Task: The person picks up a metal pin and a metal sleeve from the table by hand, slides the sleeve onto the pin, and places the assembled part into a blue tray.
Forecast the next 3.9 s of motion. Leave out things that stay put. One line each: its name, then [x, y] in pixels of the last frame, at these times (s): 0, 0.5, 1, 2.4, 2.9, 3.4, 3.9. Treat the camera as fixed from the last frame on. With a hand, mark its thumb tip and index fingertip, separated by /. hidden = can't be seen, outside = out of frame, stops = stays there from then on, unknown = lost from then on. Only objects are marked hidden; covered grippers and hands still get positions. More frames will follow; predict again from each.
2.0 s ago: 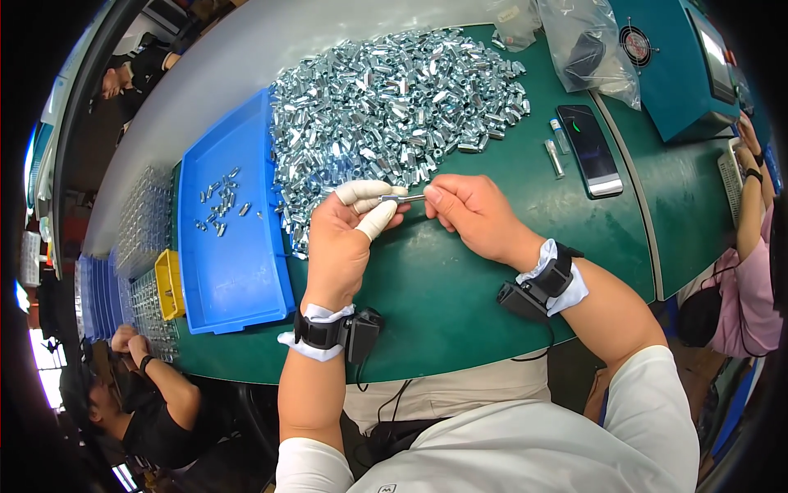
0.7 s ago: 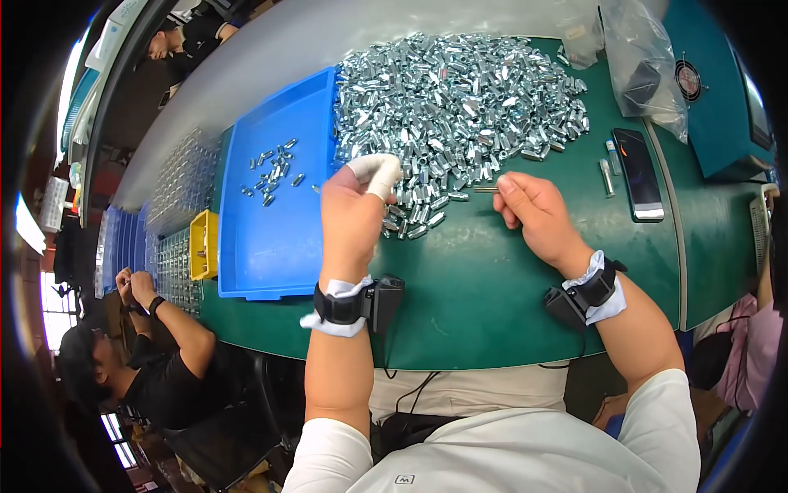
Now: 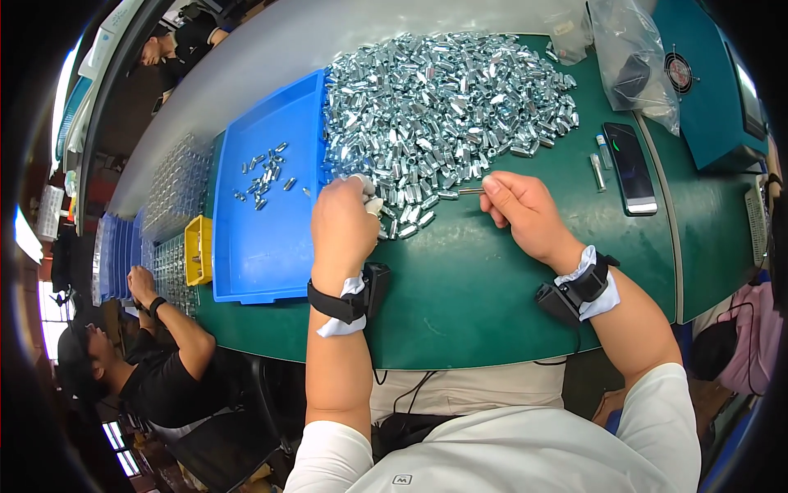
thin metal pin: [470, 191] [468, 195] [467, 198] [490, 182] [491, 182] [479, 194] [477, 198]
left hand: [373, 200]/[369, 192] [449, 201]/[455, 187] [449, 199]/[451, 195] [431, 179]/[430, 163] [465, 184]/[460, 181] [466, 197]/[457, 196] [470, 208]/[467, 199]
right hand: [489, 182]/[489, 211] [484, 183]/[485, 213] [481, 191]/[483, 213] [505, 176]/[505, 200] [503, 174]/[505, 196] [492, 189]/[492, 208] [486, 188]/[484, 213]

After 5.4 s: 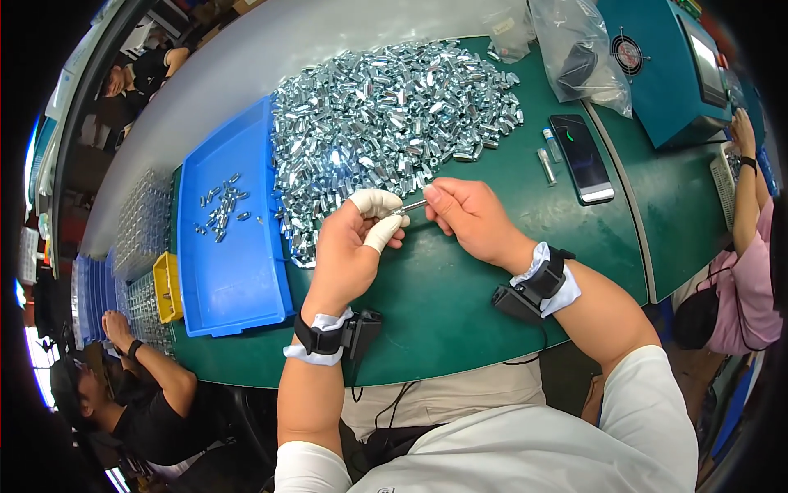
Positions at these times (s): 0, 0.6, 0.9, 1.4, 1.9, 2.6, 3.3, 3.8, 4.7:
thin metal pin: [415, 205] [412, 208] [410, 214] [412, 222] [413, 206] [422, 203] [440, 187] [432, 193] [415, 205]
left hand: [397, 220]/[398, 207] [399, 218]/[397, 206] [399, 223]/[399, 212] [412, 224]/[409, 215] [272, 185]/[270, 178] [364, 197]/[362, 185] [414, 201]/[413, 197] [427, 206]/[426, 206] [389, 208]/[396, 196]
right hand: [428, 190]/[434, 219] [423, 197]/[433, 222] [422, 201]/[436, 226] [419, 208]/[435, 232] [429, 192]/[441, 225] [437, 190]/[448, 219] [451, 176]/[460, 203] [445, 188]/[456, 213] [428, 194]/[438, 223]

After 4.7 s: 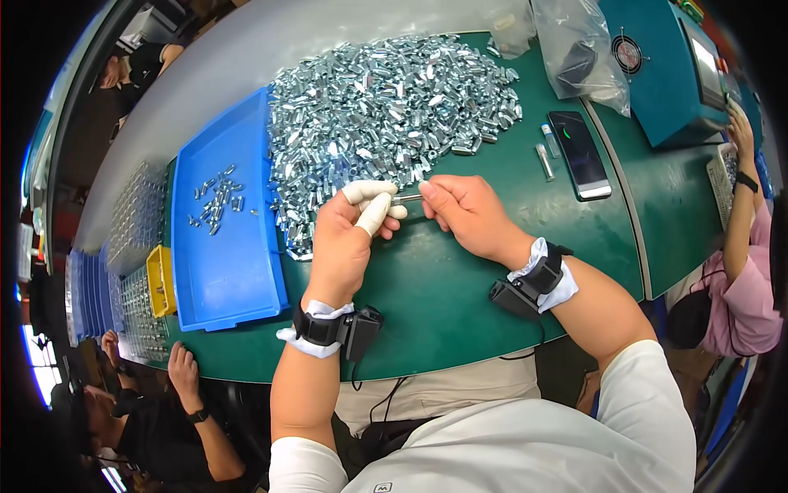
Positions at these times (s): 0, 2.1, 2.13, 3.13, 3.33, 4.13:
thin metal pin: [411, 197] [448, 168] [447, 169] [425, 178] [421, 187] [410, 195]
left hand: [386, 199]/[393, 188] [407, 190]/[407, 179] [410, 190]/[411, 180] [263, 175]/[255, 174] [312, 173]/[296, 161] [387, 201]/[383, 187]
right hand: [425, 185]/[434, 216] [453, 164]/[460, 191] [455, 162]/[462, 188] [440, 168]/[445, 199] [435, 173]/[440, 205] [422, 183]/[432, 214]

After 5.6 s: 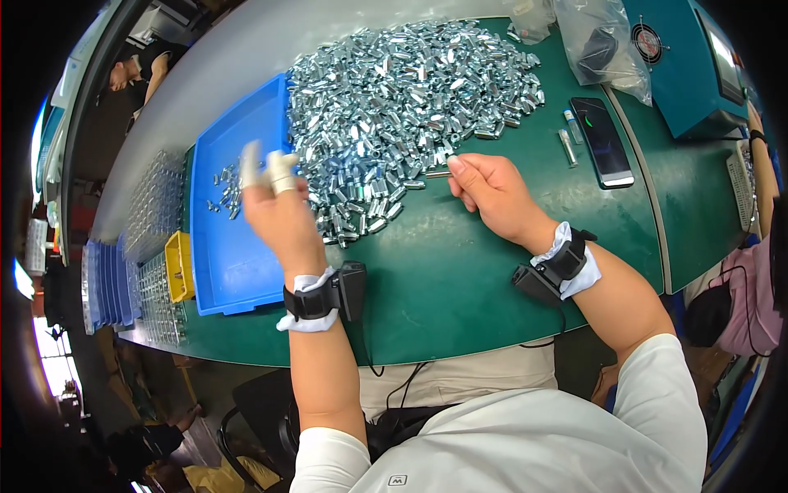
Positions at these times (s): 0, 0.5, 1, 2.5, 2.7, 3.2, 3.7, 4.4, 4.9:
thin metal pin: [437, 174] [435, 177] [435, 178] hidden hidden hidden hidden [465, 162] [455, 168]
left hand: [269, 159]/[258, 151] [354, 172]/[350, 156] [377, 167]/[389, 163] [453, 158]/[449, 164] [479, 143]/[475, 148] [461, 135]/[457, 138] [480, 161]/[472, 162] [313, 152]/[297, 146] [334, 175]/[328, 158]
right hand: [453, 163]/[460, 196] [451, 166]/[459, 197] [451, 165]/[459, 197] [491, 128]/[488, 145] [502, 138]/[505, 127] [481, 143]/[493, 160] [482, 162]/[486, 174] [476, 149]/[482, 183] [468, 155]/[475, 188]

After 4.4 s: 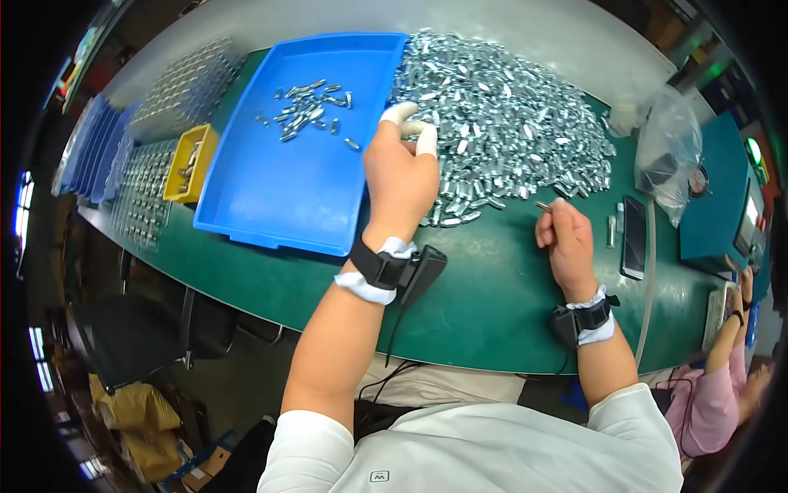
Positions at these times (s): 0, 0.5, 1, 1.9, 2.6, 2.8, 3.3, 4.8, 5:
thin metal pin: [543, 206] [535, 207] [529, 206] [521, 211] [519, 217] hidden hidden hidden hidden
left hand: [431, 126]/[412, 111] [420, 155]/[422, 136] [512, 203]/[515, 200] [506, 205]/[509, 201] [515, 212]/[516, 212] [526, 210]/[528, 206] [559, 190]/[562, 188] [492, 149]/[483, 151] [513, 171]/[510, 182]
right hand: [559, 201]/[547, 228] [552, 202]/[540, 230] [545, 201]/[533, 228] [535, 208]/[530, 237] [531, 211]/[528, 236] [553, 201]/[545, 223] [578, 187]/[565, 193] [569, 194]/[558, 210] [565, 200]/[556, 224]

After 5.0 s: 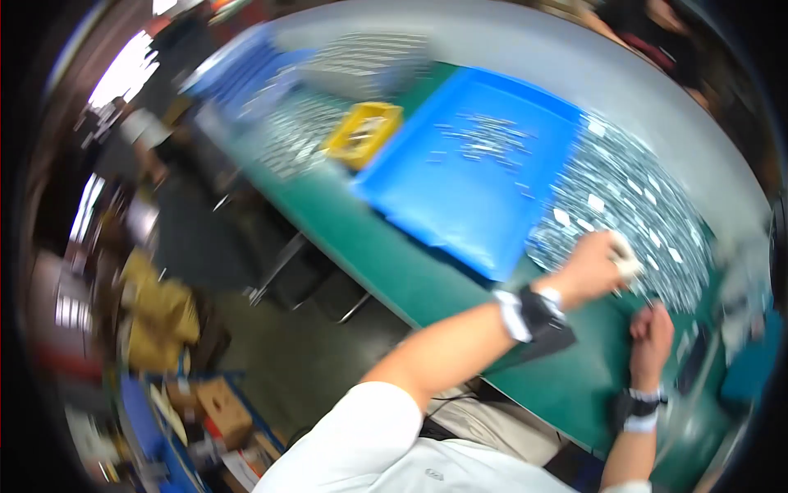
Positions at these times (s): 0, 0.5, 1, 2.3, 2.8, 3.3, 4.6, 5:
thin metal pin: hidden [636, 300] [630, 300] [626, 300] [620, 303] [635, 297] [646, 296] [646, 297]
left hand: [638, 266]/[632, 274] [624, 293]/[633, 289] [625, 285]/[624, 281] [621, 292]/[620, 284] [624, 294]/[620, 295] [582, 189]/[578, 184] [638, 292]/[636, 289] [639, 293]/[635, 293]
right hand: [660, 305]/[646, 323] [649, 303]/[631, 318] [643, 301]/[626, 318] [637, 304]/[622, 325] [628, 307]/[614, 325] [648, 299]/[629, 318] [657, 301]/[643, 315] [659, 301]/[646, 314]

